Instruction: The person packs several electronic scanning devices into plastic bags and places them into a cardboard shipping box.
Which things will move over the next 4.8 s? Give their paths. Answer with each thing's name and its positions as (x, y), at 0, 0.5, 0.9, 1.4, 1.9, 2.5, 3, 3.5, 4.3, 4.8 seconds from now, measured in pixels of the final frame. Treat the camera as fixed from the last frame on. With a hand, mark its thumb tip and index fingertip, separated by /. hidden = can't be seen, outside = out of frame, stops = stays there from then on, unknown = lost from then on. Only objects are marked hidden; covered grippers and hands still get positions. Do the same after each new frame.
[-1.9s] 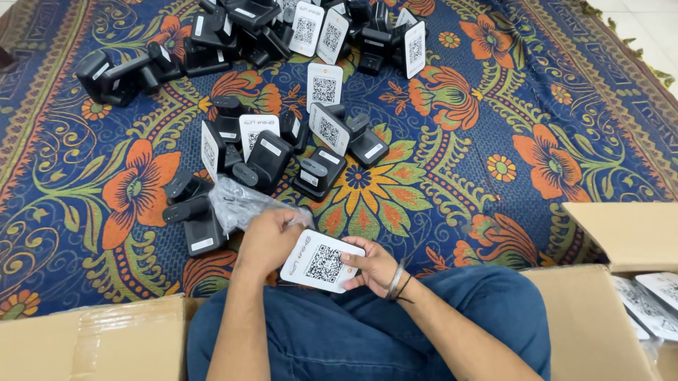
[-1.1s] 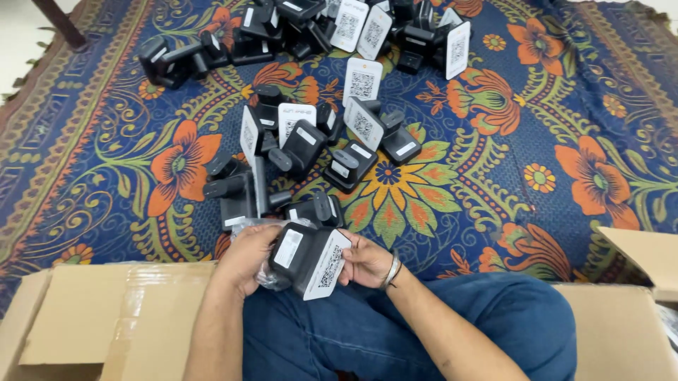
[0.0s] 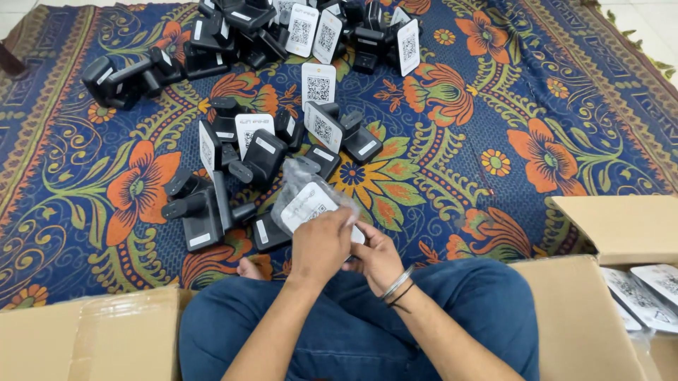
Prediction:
black scanning device with white QR panel: (316, 212) (323, 210) (362, 198) (311, 199) (310, 196) (366, 249) (364, 226) (379, 216) outside outside
clear plastic bag: (309, 197) (335, 200) (366, 215) (325, 217) (329, 220) (366, 247) (364, 234) (384, 220) outside outside
left hand: (349, 226)/(350, 216) (374, 232)/(376, 226) (358, 227)/(354, 232) (320, 208)/(327, 207) (317, 209)/(323, 208) (357, 247)/(357, 245) (349, 240)/(335, 235) (344, 212)/(363, 221) outside outside
right hand: (348, 242)/(344, 227) (357, 237)/(351, 231) (379, 219)/(377, 203) (341, 268)/(341, 252) (396, 237)/(397, 236) (381, 248)/(383, 254) (369, 232)/(381, 209) (396, 252)/(397, 224) outside outside

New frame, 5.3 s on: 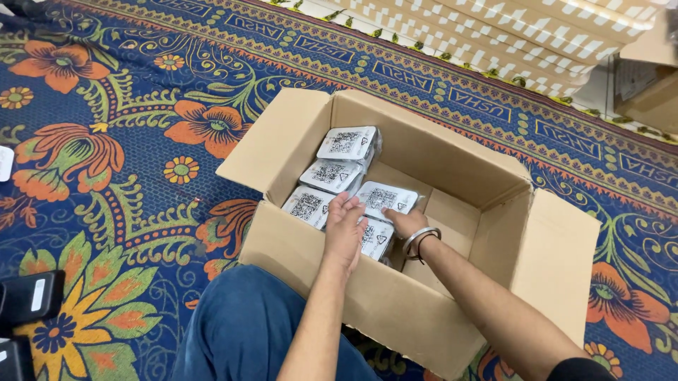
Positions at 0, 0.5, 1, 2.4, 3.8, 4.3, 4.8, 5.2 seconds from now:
left hand: (360, 206)/(349, 192) (306, 212)/(310, 205) outside outside outside outside outside outside
right hand: (384, 209)/(392, 207) (325, 212)/(338, 176) outside outside (67, 359)/(67, 352) (65, 350)/(86, 346) outside outside

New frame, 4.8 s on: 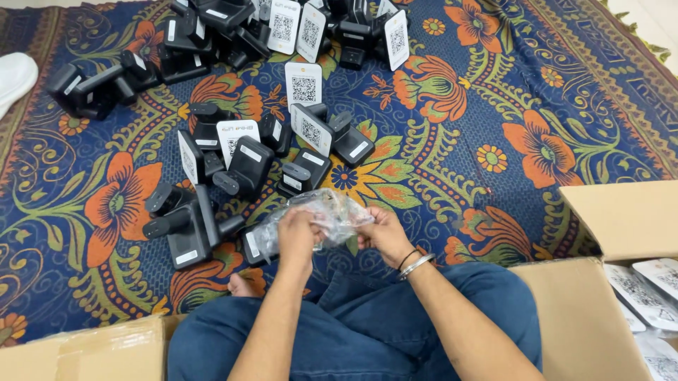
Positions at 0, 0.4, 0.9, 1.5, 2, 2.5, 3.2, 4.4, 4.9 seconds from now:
black scanning device with white QR panel: (261, 243) (261, 243) (281, 239) (386, 200) (366, 240) (363, 261) (350, 226) (357, 204) (325, 217)
clear plastic bag: (312, 219) (231, 219) (242, 206) (276, 215) (273, 241) (294, 236) (287, 248) (341, 187) (324, 209)
left hand: (311, 215)/(315, 211) (246, 207)/(237, 202) (250, 187)/(242, 183) (313, 210)/(306, 205) (295, 209)/(290, 212) (296, 204)/(293, 209) (305, 207)/(310, 209) (350, 226)/(342, 223) (367, 244)/(369, 236)
right hand: (353, 226)/(353, 222) (299, 217)/(294, 218) (293, 233)/(304, 212) (373, 223)/(369, 202) (342, 275)/(332, 263) (372, 276)/(374, 239) (371, 222)/(361, 211) (377, 220)/(369, 209) (353, 250)/(348, 225)

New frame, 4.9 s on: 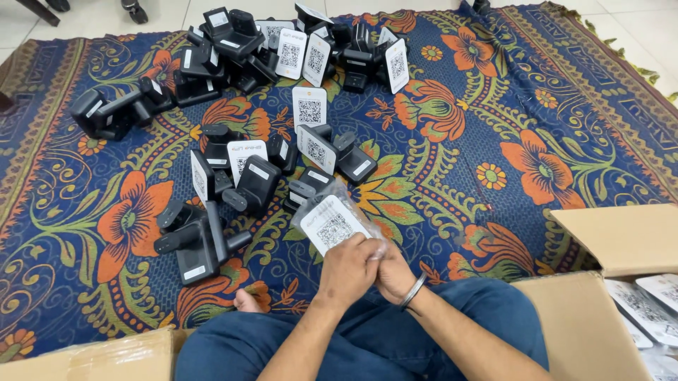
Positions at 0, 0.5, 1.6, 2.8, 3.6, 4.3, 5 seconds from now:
black scanning device with white QR panel: (334, 226) (348, 235) (366, 253) (360, 248) (479, 271) outside outside
clear plastic bag: (334, 217) (359, 235) (366, 250) (361, 257) (483, 264) outside outside
left hand: (375, 250)/(377, 243) (383, 252)/(386, 244) (328, 257)/(323, 250) (346, 263)/(331, 256) (462, 282)/(467, 259) outside outside
right hand: (361, 258)/(356, 234) (374, 239)/(374, 236) (406, 237)/(405, 230) (377, 255)/(365, 236) (498, 294)/(487, 269) outside outside

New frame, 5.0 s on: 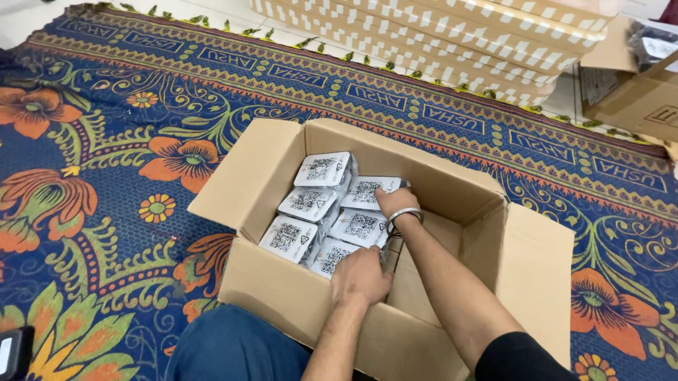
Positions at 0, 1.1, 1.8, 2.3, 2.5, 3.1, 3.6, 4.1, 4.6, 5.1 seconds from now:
black scanning device with white QR panel: (373, 193) hidden hidden hidden hidden (318, 220) stops
clear plastic bag: (375, 193) hidden hidden hidden hidden (318, 220) stops
right hand: (377, 192)/(395, 197) outside outside outside outside (9, 369)/(27, 338) outside outside outside outside

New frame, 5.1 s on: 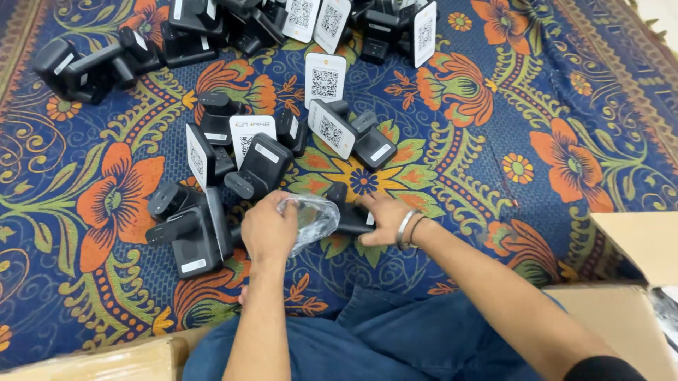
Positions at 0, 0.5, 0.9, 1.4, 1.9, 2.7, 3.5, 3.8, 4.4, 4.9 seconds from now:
black scanning device with white QR panel: (351, 213) (373, 228) (367, 249) (359, 250) (360, 211) (340, 216) (350, 215) (314, 205) (302, 200) (325, 206)
clear plastic bag: (310, 220) (314, 236) (292, 257) (292, 223) (346, 203) (356, 217) (366, 236) (330, 223) (323, 221) (339, 233)
left hand: (294, 202)/(286, 193) (301, 207)/(299, 207) (325, 213)/(324, 212) (343, 232)/(341, 229) (388, 253)/(379, 245) (391, 248)/(390, 246) (353, 223)/(358, 235) (319, 214)/(326, 217) (306, 211)/(314, 213) (320, 214)/(329, 220)
right hand: (364, 237)/(362, 207) (390, 224)/(391, 216) (408, 250)/(381, 245) (378, 249)/(371, 250) (384, 244)/(377, 229) (374, 247)/(367, 240) (381, 237)/(378, 229) (362, 262)/(363, 260) (354, 269)/(361, 259) (399, 222)/(393, 233)

